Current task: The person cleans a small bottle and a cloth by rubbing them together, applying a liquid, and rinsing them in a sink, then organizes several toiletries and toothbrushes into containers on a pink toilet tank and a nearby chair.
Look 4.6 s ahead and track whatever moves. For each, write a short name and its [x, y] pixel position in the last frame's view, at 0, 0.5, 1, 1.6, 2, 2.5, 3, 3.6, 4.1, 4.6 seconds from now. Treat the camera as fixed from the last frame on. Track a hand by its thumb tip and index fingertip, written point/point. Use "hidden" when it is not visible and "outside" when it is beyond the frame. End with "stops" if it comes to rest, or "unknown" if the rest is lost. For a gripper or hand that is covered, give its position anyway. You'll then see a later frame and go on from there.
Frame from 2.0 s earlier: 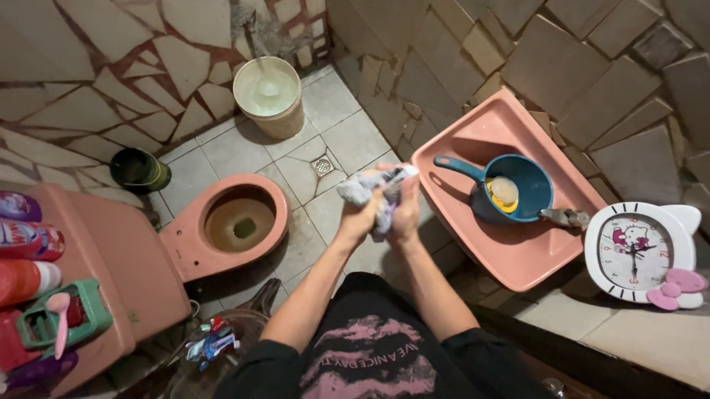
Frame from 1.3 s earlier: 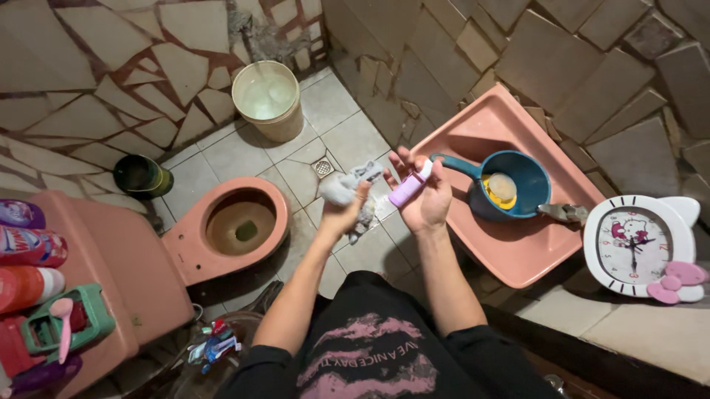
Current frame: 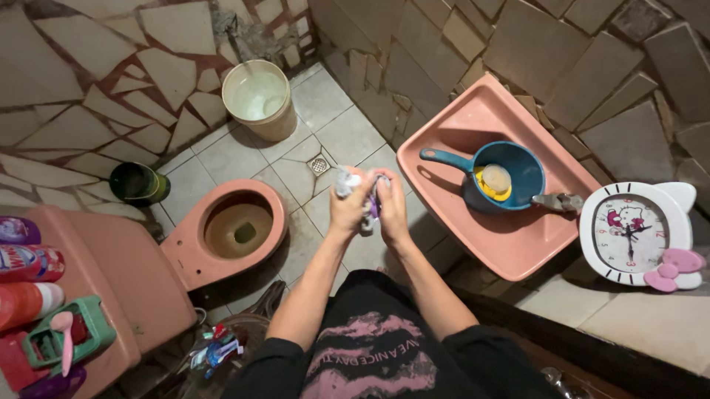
small purple bottle with white cap: [376, 197] [398, 197] [382, 181] [397, 177] [412, 200] [386, 202] [344, 201] [259, 236] [158, 300] [151, 341]
light grey cloth: [355, 191] [399, 206] [398, 200] [407, 201] [439, 183] [399, 190] [356, 207] [244, 254] [198, 265] [171, 279]
left hand: [371, 177]/[366, 178] [399, 182]/[388, 177] [360, 173]/[371, 165] [390, 180]/[382, 178] [409, 209]/[410, 190] [390, 205]/[384, 186] [336, 215]/[332, 203] [214, 260]/[196, 259] [92, 332]/[73, 338] [74, 374]/[61, 380]
right hand: [380, 183]/[378, 170] [419, 179]/[409, 174] [427, 169]/[412, 162] [399, 209]/[409, 183] [445, 167]/[438, 164] [390, 184]/[389, 179] [347, 193]/[339, 182] [252, 260]/[225, 246] [188, 271]/[181, 260] [155, 279]/[156, 272]

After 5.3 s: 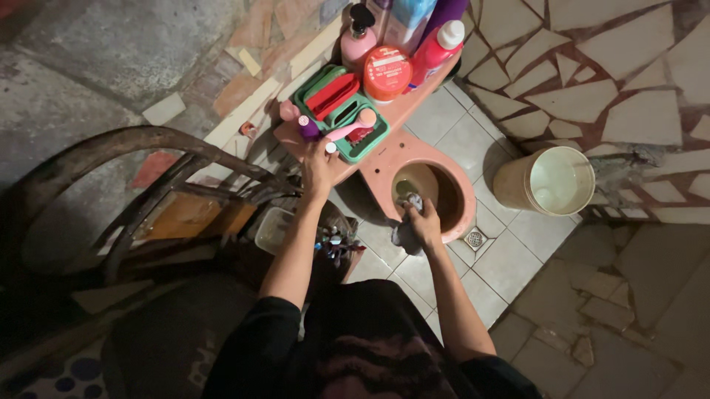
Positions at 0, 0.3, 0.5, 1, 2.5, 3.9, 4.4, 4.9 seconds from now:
small purple bottle with white cap: [331, 150] [331, 148] [331, 149] [301, 127] stops
light grey cloth: [408, 218] [407, 219] [407, 221] [391, 253] [280, 257] [270, 266] [395, 345] outside
thin pink-purple toothbrush: hidden hidden hidden hidden hidden [346, 260] [414, 343] outside
left hand: [336, 152]/[329, 139] [337, 152]/[327, 136] [335, 152]/[321, 133] [273, 209]/[266, 198] [276, 249]/[271, 240] [278, 251]/[273, 244] [400, 350]/[413, 339] outside
right hand: [408, 204]/[413, 201] [406, 206]/[411, 203] [407, 207]/[411, 205] [402, 229]/[400, 223] [313, 232]/[315, 235] [345, 263]/[348, 262] [411, 346]/[415, 343] outside

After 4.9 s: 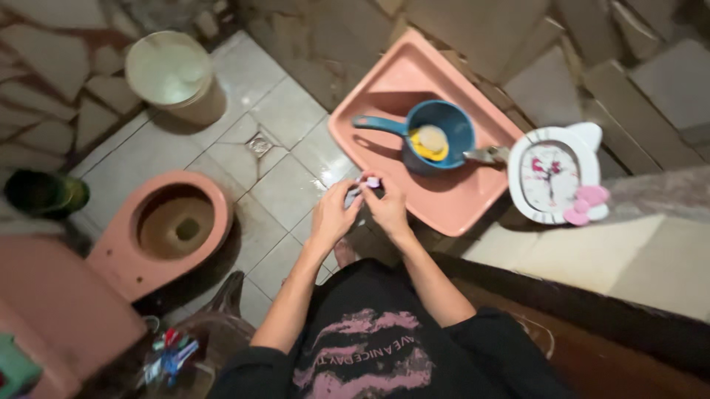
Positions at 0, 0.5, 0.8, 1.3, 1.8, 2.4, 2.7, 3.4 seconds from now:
light grey cloth: [352, 198] [401, 188] [400, 191] [392, 198] [364, 215] [237, 308] [203, 355] [189, 373]
thin pink-purple toothbrush: [368, 183] [449, 148] [443, 151] [434, 148] [379, 177] [232, 278] [182, 326] [145, 362]
left hand: [361, 198]/[355, 184] [412, 186]/[407, 175] [409, 184]/[404, 175] [397, 185]/[391, 175] [362, 199]/[355, 189] [228, 296]/[216, 292] [192, 346]/[181, 348] [173, 370]/[167, 374]
right hand: [362, 186]/[363, 177] [447, 150]/[457, 139] [452, 159]/[460, 144] [442, 159]/[442, 150] [381, 173]/[376, 167] [228, 274]/[222, 272] [180, 331]/[177, 327] [150, 371]/[147, 362]

